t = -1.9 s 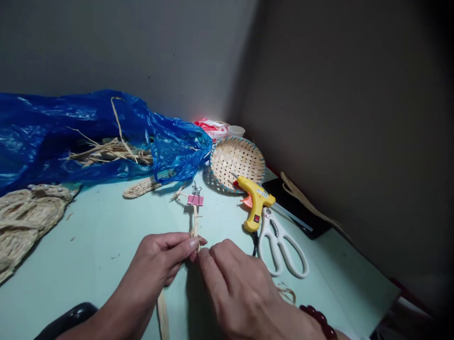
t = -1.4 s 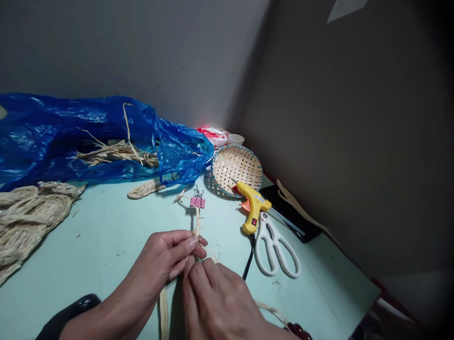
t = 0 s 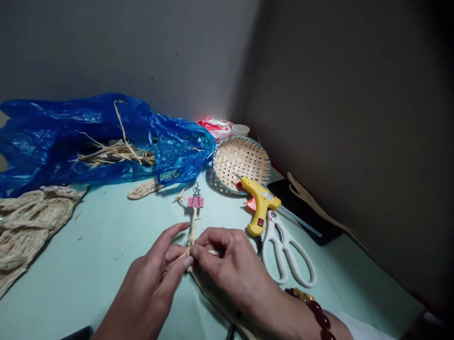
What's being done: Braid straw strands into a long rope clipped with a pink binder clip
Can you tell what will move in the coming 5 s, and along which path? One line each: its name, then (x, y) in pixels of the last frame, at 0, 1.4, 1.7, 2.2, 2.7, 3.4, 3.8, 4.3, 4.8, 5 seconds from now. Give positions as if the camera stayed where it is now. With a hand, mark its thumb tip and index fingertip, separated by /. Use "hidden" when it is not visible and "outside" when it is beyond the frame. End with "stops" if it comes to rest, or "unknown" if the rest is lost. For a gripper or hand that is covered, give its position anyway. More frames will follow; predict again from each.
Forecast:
braided straw strands: (192, 246) (193, 252) (191, 249) (197, 249) (197, 251) (199, 251) (199, 248) (198, 256) (193, 255) (193, 255)
left hand: (196, 248)/(190, 227) (194, 268)/(198, 275) (180, 285)/(195, 259) (200, 303)/(199, 281) (201, 255)/(202, 260) (205, 249)/(192, 273) (204, 245)/(198, 266) (203, 255)/(193, 278) (201, 252)/(190, 275) (199, 253)/(191, 278)
right hand: (194, 248)/(192, 265) (201, 250)/(194, 267) (197, 251)/(191, 268) (196, 251)/(195, 259) (204, 250)/(197, 266) (210, 255)/(205, 270) (211, 258)/(205, 268) (207, 277)/(211, 295) (200, 282)/(201, 283) (196, 258)/(195, 253)

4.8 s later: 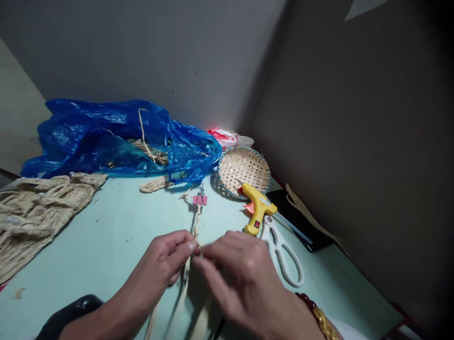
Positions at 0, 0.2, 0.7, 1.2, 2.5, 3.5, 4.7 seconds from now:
left hand: (203, 240)/(191, 259) (201, 240)/(192, 262) (196, 247)/(188, 273) (190, 248)/(187, 270) (205, 243)/(199, 247) (201, 246)/(191, 262) (196, 249)/(187, 271)
right hand: (201, 261)/(201, 265) (199, 243)/(197, 240) (200, 242)/(195, 260) (203, 248)/(211, 271) (205, 251)/(199, 273) (192, 277)/(196, 269) (202, 248)/(200, 263)

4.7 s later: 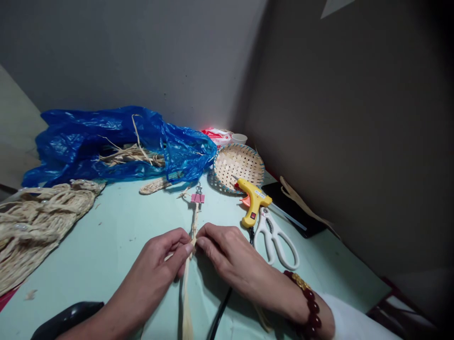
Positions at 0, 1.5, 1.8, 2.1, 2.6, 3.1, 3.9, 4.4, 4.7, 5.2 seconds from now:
left hand: (196, 241)/(189, 262) (203, 239)/(199, 253) (200, 246)/(192, 265) (201, 244)/(195, 266) (203, 246)/(195, 260) (201, 245)/(197, 265) (197, 265)/(198, 292) (199, 273)/(198, 279) (205, 245)/(200, 261) (198, 249)/(188, 271)
right hand: (201, 240)/(201, 254) (204, 243)/(198, 255) (204, 248)/(212, 264) (201, 257)/(204, 268) (194, 251)/(199, 255) (198, 245)/(196, 263) (198, 244)/(197, 262) (197, 247)/(195, 255) (201, 248)/(196, 260) (206, 252)/(201, 255)

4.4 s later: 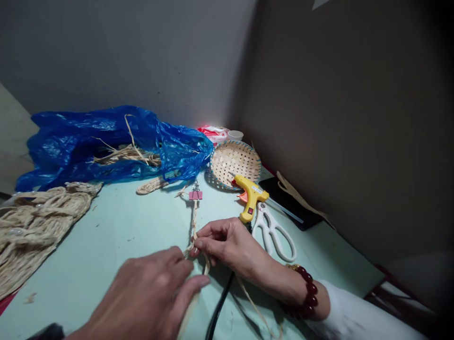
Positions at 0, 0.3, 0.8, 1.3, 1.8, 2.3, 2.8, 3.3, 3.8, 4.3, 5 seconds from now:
left hand: (198, 269)/(197, 274) (202, 241)/(199, 257) (196, 245)/(187, 268) (197, 242)/(190, 264) (198, 244)/(188, 265) (199, 243)/(194, 260) (196, 249)/(192, 278) (197, 254)/(189, 289) (189, 273)/(198, 273) (201, 239)/(199, 252) (199, 244)/(185, 258)
right hand: (194, 243)/(193, 251) (199, 244)/(194, 256) (204, 248)/(200, 251) (209, 246)/(206, 262) (199, 268)/(193, 270) (195, 248)/(194, 249) (197, 244)/(196, 253) (200, 244)/(195, 255) (194, 246)/(194, 248) (198, 245)/(195, 252) (205, 248)/(211, 264)

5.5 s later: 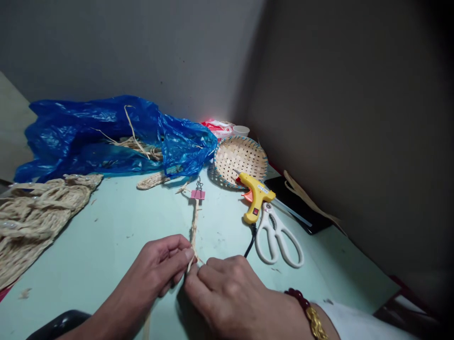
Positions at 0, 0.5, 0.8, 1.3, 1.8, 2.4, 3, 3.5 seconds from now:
left hand: (198, 249)/(191, 267) (202, 257)/(194, 262) (198, 260)/(192, 267) (198, 255)/(190, 270) (191, 274)/(193, 293) (193, 260)/(187, 278) (202, 246)/(192, 256) (205, 260)/(198, 272)
right hand: (196, 304)/(190, 295) (195, 253)/(187, 260) (195, 251)/(194, 261) (197, 247)/(194, 257) (202, 251)/(197, 262) (198, 254)/(191, 264) (205, 255)/(203, 274) (204, 270)/(203, 275)

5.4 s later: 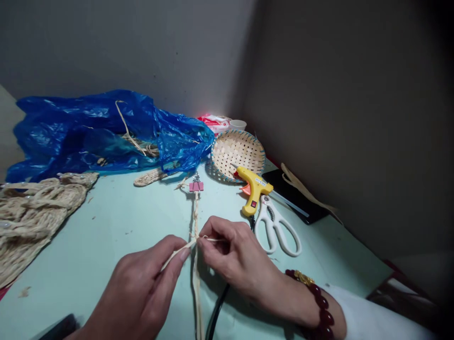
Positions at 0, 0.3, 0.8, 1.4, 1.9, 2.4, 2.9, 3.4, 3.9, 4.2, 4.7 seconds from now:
braided straw strands: (196, 241) (193, 243) (196, 238) (193, 247) (190, 250) (189, 251) (189, 256) (191, 257) (190, 252) stops
left hand: (195, 260)/(187, 276) (188, 295)/(210, 275) (197, 247)/(197, 260) (198, 247)/(187, 266) (193, 245)/(190, 265) (194, 249)/(193, 265) (194, 264)/(181, 291) (198, 273)/(193, 304) (193, 255)/(191, 271) (199, 249)/(195, 266) (198, 259)/(198, 275)
right hand: (202, 243)/(207, 255) (198, 247)/(194, 261) (196, 243)/(198, 255) (199, 252)/(200, 265) (203, 285)/(196, 288) (190, 265)/(188, 269) (192, 253)/(194, 263) (198, 255)/(194, 268) (189, 261)/(190, 274) (198, 258)/(198, 275) (200, 292)/(196, 297)

